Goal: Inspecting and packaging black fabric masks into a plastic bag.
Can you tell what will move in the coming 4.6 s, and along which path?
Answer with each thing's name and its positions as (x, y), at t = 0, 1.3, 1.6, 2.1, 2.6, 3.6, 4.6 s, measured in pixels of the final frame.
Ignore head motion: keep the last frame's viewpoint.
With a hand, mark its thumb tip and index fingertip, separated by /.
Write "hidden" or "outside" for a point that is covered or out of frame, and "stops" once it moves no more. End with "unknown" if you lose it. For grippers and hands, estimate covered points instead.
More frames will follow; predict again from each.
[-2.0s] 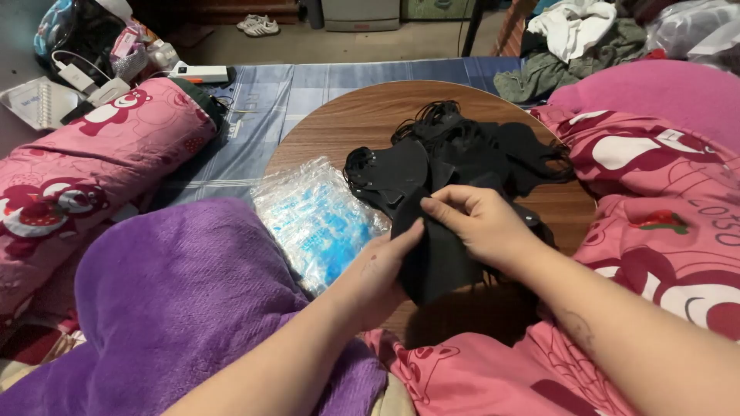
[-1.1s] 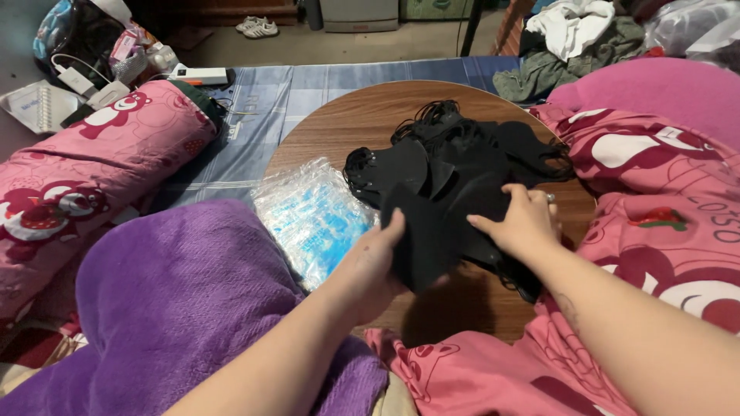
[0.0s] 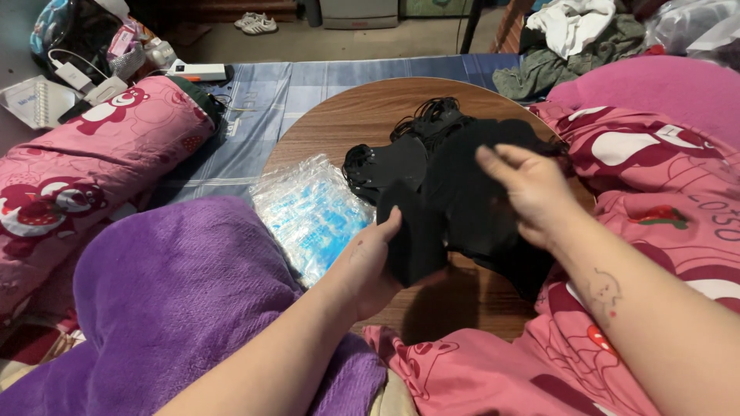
stack of black fabric masks: (413, 237) (423, 251) (421, 254) (422, 251) (384, 213) (394, 220) (399, 223)
left hand: (404, 204)/(421, 213) (433, 219)/(437, 241) (445, 232)/(442, 258) (431, 238)/(430, 261) (363, 193)/(380, 218) (379, 190)/(394, 218) (388, 194)/(401, 221)
right hand: (483, 148)/(487, 151) (423, 205)/(419, 178) (400, 206)/(396, 181) (406, 215)/(400, 202) (445, 202)/(443, 195) (478, 219)/(517, 174) (468, 223)/(514, 175)

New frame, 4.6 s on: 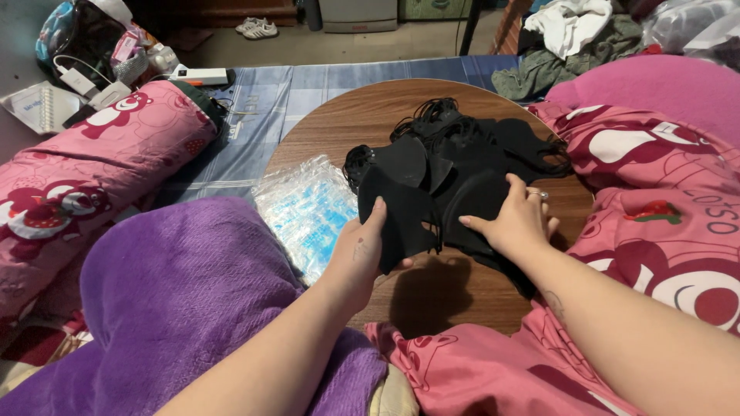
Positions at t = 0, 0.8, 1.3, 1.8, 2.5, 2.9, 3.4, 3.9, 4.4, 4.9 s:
stack of black fabric masks: (398, 220) (397, 222) (395, 219) (395, 220) (402, 233) (408, 231) (411, 230) (415, 236) (418, 242) (420, 244)
black fabric mask: (479, 206) (485, 186) (493, 158) (488, 154) (417, 222) (417, 222) hidden hidden hidden hidden
left hand: (387, 191)/(400, 219) (383, 196)/(396, 224) (379, 195)/(395, 225) (380, 188)/(399, 221) (371, 173)/(409, 199) (373, 175)/(412, 201) (415, 199)/(417, 213) (426, 216)/(428, 228) (424, 221)/(424, 243) (419, 235)/(421, 250)
right hand: (467, 221)/(512, 173) (508, 167)/(515, 178) (537, 134)/(529, 157) (525, 122)/(499, 146) (425, 191)/(423, 186) (429, 190)/(421, 182) (424, 192)/(420, 186) (407, 197)/(409, 158) (394, 206)/(397, 175) (393, 204)/(394, 182)

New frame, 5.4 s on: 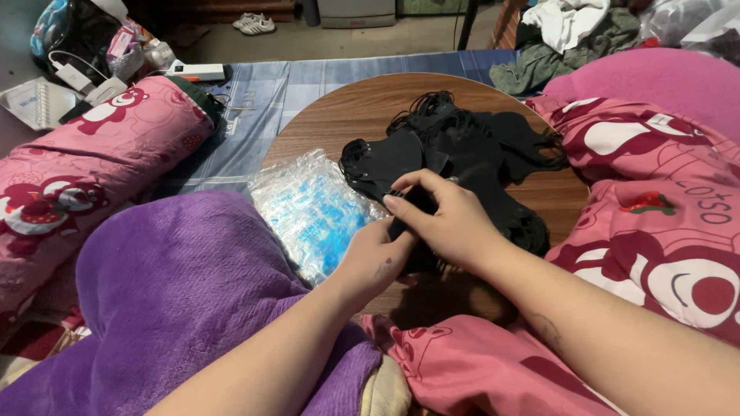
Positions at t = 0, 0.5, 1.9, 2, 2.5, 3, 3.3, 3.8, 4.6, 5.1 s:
stack of black fabric masks: (414, 237) (413, 238) (393, 214) (393, 213) (390, 214) (393, 217) (396, 227) (403, 226) (405, 232) (410, 237)
black fabric mask: hidden hidden (476, 202) (478, 199) (487, 180) (463, 158) (411, 204) (409, 216) hidden hidden
left hand: (410, 230)/(416, 242) (416, 226)/(421, 235) (386, 185)/(395, 211) (381, 189)/(390, 214) (385, 188)/(394, 215) (388, 185)/(401, 216) (370, 174)/(410, 203) (362, 170)/(406, 195) (412, 189)/(418, 218) (428, 217)/(420, 241)
right hand: (389, 198)/(393, 184) (390, 194)/(393, 181) (469, 216)/(513, 181) (475, 213)/(517, 178) (504, 156)/(518, 156) (490, 125)/(492, 131) (413, 177)/(414, 164) (408, 188)/(408, 171) (406, 195)/(405, 176) (389, 196)/(384, 182)

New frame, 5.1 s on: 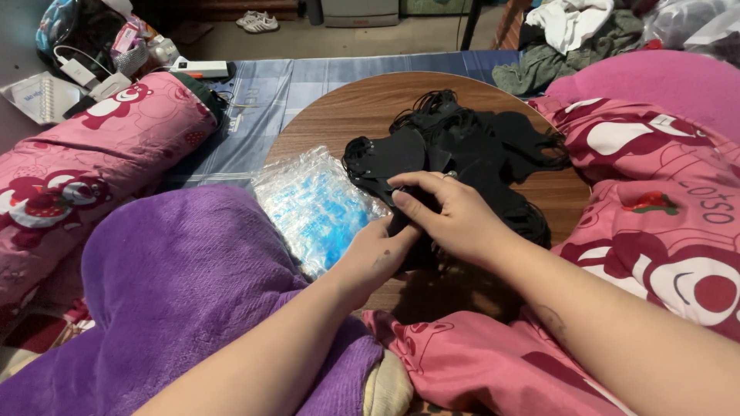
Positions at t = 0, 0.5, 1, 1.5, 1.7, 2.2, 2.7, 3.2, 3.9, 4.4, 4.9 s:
stack of black fabric masks: (414, 233) (417, 235) (403, 212) (382, 204) (389, 206) (396, 213) (395, 212) (391, 218) (410, 225) stops
black fabric mask: hidden hidden hidden (476, 203) (481, 199) (481, 197) (489, 174) (434, 187) (417, 213) (418, 216) hidden
left hand: (432, 215)/(423, 239) (433, 222)/(431, 245) (408, 179)/(410, 210) (373, 170)/(381, 201) (384, 175)/(386, 204) (384, 189)/(386, 218) (390, 186)/(394, 216) (390, 184)/(410, 215) (375, 165)/(413, 196) (414, 187)/(420, 215) (415, 188)/(415, 215)
right hand: (395, 192)/(389, 179) (400, 196)/(404, 200) (417, 198)/(422, 199) (454, 196)/(477, 170) (460, 213)/(497, 173) (485, 200)/(511, 173) (509, 153)/(531, 149) (425, 170)/(440, 157) (414, 193)/(421, 187) (413, 201)/(418, 196) (425, 177)/(426, 165)

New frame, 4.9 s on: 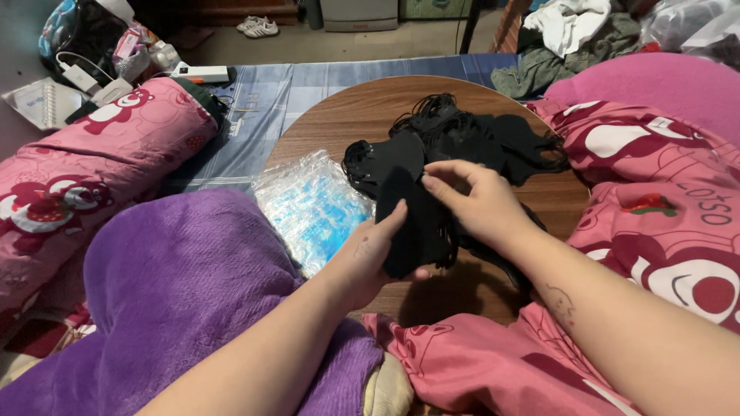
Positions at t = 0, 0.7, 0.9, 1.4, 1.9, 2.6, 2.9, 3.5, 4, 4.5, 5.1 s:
stack of black fabric masks: (413, 228) (417, 235) (417, 236) (420, 239) (420, 237) (374, 207) (381, 209) (384, 212) (387, 216) (389, 217) (403, 231)
black fabric mask: hidden hidden hidden hidden hidden (479, 210) (481, 204) (484, 204) (485, 198) (490, 173) (417, 205)
left hand: (414, 192)/(415, 218) (437, 224)/(432, 242) (433, 228)/(426, 243) (433, 224)/(424, 245) (421, 215)/(417, 240) (357, 180)/(372, 208) (367, 182)/(376, 212) (369, 191)/(376, 220) (369, 190)/(372, 218) (372, 194)/(369, 225) (367, 166)/(403, 204)
right hand: (424, 180)/(425, 169) (392, 200)/(388, 185) (394, 199)/(395, 199) (404, 186)/(398, 192) (405, 179)/(399, 181) (436, 220)/(457, 196) (460, 224)/(495, 185) (463, 226)/(506, 189) (486, 205)/(514, 179) (514, 148)/(526, 146) (425, 179)/(431, 165)

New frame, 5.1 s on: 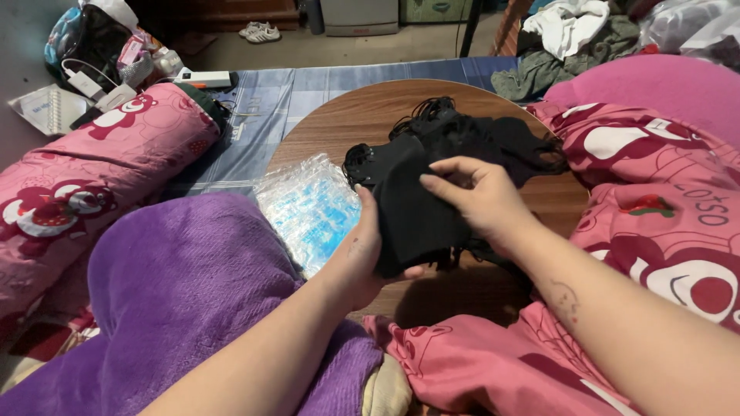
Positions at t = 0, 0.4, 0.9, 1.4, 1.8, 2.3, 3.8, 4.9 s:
stack of black fabric masks: (402, 233) (406, 230) (409, 228) (412, 236) (415, 246) (396, 217) (398, 224) (406, 229)
black fabric mask: (416, 208) (413, 219) (410, 223) hidden hidden hidden hidden hidden
black fabric mask: hidden hidden hidden hidden hidden hidden (490, 183) (413, 214)
left hand: (366, 169)/(402, 207) (361, 176)/(407, 203) (399, 183)/(416, 206) (426, 202)/(424, 231) (437, 210)/(432, 249) (381, 181)/(390, 213) (390, 196)/(395, 226) (380, 174)/(411, 204)
right hand: (424, 182)/(430, 168) (410, 192)/(416, 182) (409, 197)/(414, 183) (418, 188)/(407, 177) (396, 198)/(386, 175) (443, 213)/(443, 194) (514, 162)/(529, 160) (416, 194)/(422, 174)

